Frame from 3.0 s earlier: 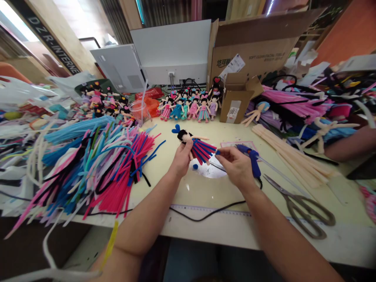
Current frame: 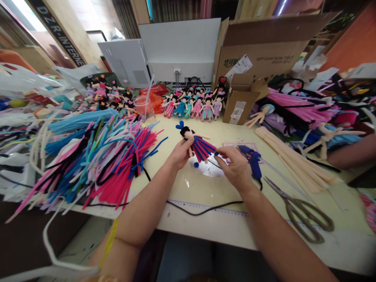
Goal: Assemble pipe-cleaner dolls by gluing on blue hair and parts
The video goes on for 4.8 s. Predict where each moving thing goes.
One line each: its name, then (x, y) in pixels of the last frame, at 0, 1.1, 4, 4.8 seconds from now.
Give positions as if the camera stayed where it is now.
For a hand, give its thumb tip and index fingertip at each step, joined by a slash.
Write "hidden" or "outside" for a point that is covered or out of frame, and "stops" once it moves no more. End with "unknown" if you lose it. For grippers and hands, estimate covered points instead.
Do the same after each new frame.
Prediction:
small blue pipe-cleaner coil: (196, 164) (196, 164) (194, 167) (199, 154)
right hand: (217, 156)/(215, 153) (215, 156)/(216, 150) (199, 167)/(201, 169) (204, 162)/(207, 163)

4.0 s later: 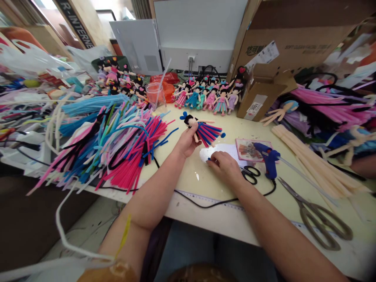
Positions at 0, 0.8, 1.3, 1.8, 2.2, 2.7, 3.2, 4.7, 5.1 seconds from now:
small blue pipe-cleaner coil: (209, 160) (218, 146) stops
blue hot glue gun: (269, 154) (269, 154) (269, 154) (269, 153) (283, 154) (285, 141) (251, 147) stops
right hand: (210, 161)/(212, 163) (216, 156)/(218, 158) (249, 168)/(252, 176) (260, 156)/(261, 156) (272, 154)/(267, 155) (268, 146)/(266, 144) (241, 150)/(238, 154) (240, 151)/(242, 157) (240, 150)/(243, 157)

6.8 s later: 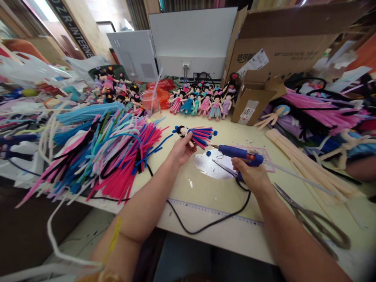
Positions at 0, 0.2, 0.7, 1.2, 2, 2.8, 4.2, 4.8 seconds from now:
blue hot glue gun: (241, 155) (242, 155) (242, 155) (242, 155) (242, 154) (267, 162) (268, 169) (268, 169)
right hand: (231, 157)/(233, 164) (230, 157)/(233, 164) (230, 157)/(233, 163) (231, 157)/(233, 164) (233, 155)/(232, 163) (253, 160)/(254, 161) (226, 157)/(219, 155) (211, 160)/(214, 156)

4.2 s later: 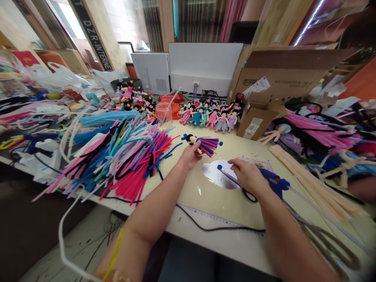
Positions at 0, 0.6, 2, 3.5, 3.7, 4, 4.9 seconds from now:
pipe-cleaner doll with blue and pink skirt: (203, 144) (204, 143) (184, 133) (190, 135) (189, 136) (190, 137) (194, 139)
small blue pipe-cleaner coil: (221, 143) (221, 143) hidden (207, 130) (207, 130) (208, 131) (211, 137)
small blue pipe-cleaner coil: (220, 167) (221, 167) (215, 178) stops
blue hot glue gun: (274, 181) (274, 181) (274, 181) (275, 181) (277, 181) (282, 177) (244, 168)
left hand: (202, 139)/(201, 146) (202, 139)/(201, 146) (183, 129)/(184, 135) (188, 132)/(188, 138) (188, 132)/(187, 139) (190, 133)/(188, 140) (193, 135)/(192, 140)
right hand: (235, 167)/(228, 164) (219, 169)/(221, 165) (220, 183)/(215, 174) (265, 183)/(268, 187) (268, 183)/(271, 192) (271, 180)/(270, 182) (239, 171)/(240, 178)

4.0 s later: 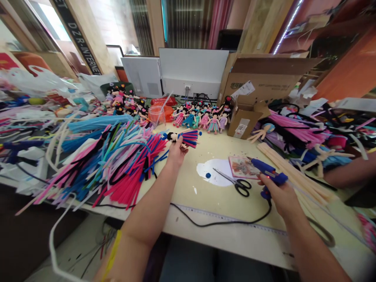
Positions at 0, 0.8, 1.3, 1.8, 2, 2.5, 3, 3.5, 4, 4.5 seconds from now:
pipe-cleaner doll with blue and pink skirt: (184, 139) (188, 140) (189, 140) (189, 140) (189, 140) (189, 140) (189, 140) (190, 140) (201, 148) (209, 155)
small blue pipe-cleaner coil: (200, 133) (203, 138) (205, 138) (205, 138) (205, 138) (205, 138) (205, 138) (207, 136) (218, 147) (225, 156)
blue hot glue gun: (269, 172) (235, 166) (230, 169) stops
left hand: (183, 135)/(182, 142) (187, 137)/(186, 142) (188, 138)/(186, 143) (188, 137)/(187, 142) (188, 137)/(187, 142) (188, 138)/(187, 142) (188, 137)/(187, 142) (190, 139)/(189, 142) (201, 145)/(199, 150) (208, 152)/(211, 154)
right hand: (259, 175)/(259, 177) (230, 168)/(232, 176) (227, 172)/(233, 180) unknown

